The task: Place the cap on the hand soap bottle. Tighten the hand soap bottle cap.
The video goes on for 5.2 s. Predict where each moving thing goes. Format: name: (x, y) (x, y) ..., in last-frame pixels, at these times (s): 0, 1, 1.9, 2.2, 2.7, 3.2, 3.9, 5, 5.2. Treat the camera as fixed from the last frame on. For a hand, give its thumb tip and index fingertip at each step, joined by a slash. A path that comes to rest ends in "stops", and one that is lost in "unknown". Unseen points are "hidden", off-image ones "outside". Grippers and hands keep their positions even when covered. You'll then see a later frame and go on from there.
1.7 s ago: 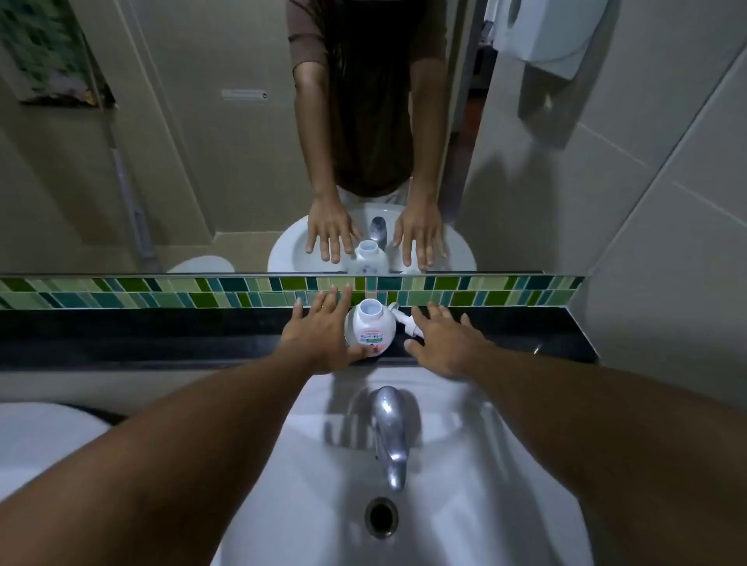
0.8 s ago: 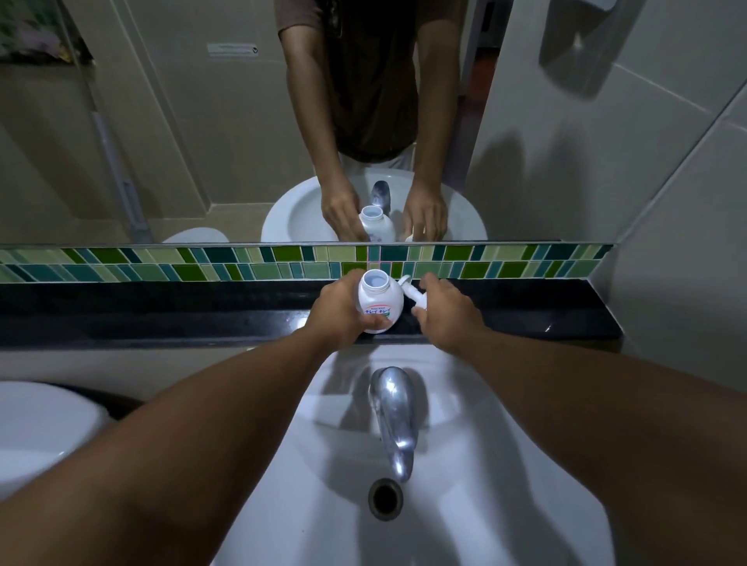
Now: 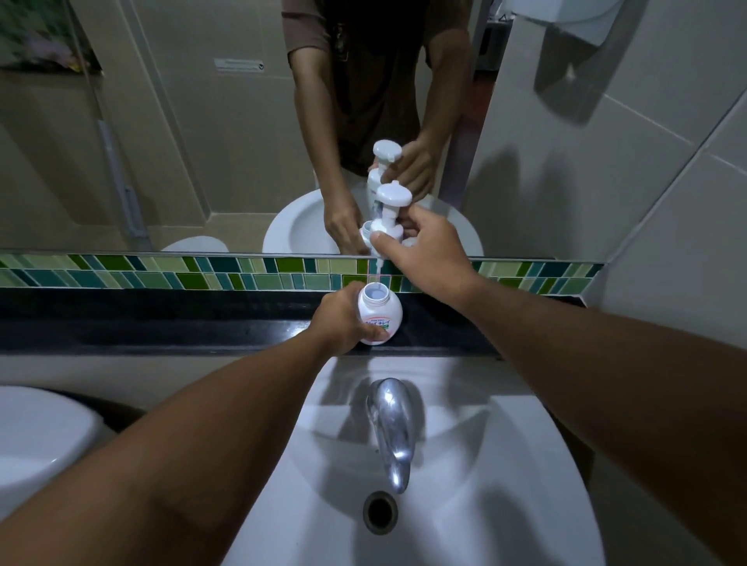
white soap pump cap: (389, 217) (377, 263) (377, 279) stops
right hand: (374, 235)/(384, 216) (366, 284)/(373, 258) (359, 305)/(375, 282) (362, 312)/(386, 269) (358, 295)/(385, 289) (377, 299)/(371, 275) (375, 296)/(368, 277) (359, 300)/(382, 266) (371, 301)/(367, 284)

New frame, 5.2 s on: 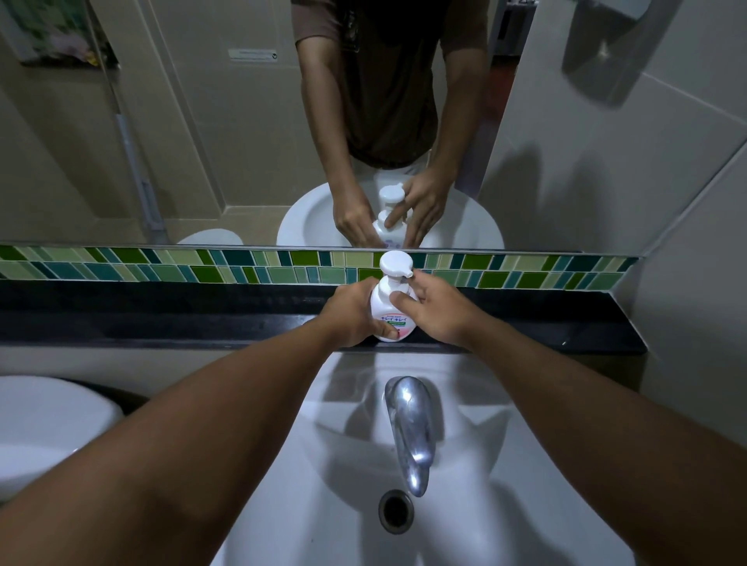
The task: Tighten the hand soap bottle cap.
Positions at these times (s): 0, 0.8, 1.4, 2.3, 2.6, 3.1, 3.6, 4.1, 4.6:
left hand: (397, 337)/(387, 296) (399, 338)/(388, 296) (397, 335)/(385, 297) (387, 321)/(380, 304) (396, 332)/(389, 294) (398, 337)/(387, 297) stops
right hand: (389, 296)/(384, 278) (392, 302)/(391, 284) (386, 296)/(399, 272) (374, 290)/(410, 271) (378, 261)/(401, 236) (389, 263)/(397, 238) (389, 266)/(392, 243) (390, 265)/(396, 244) (384, 270)/(404, 233)

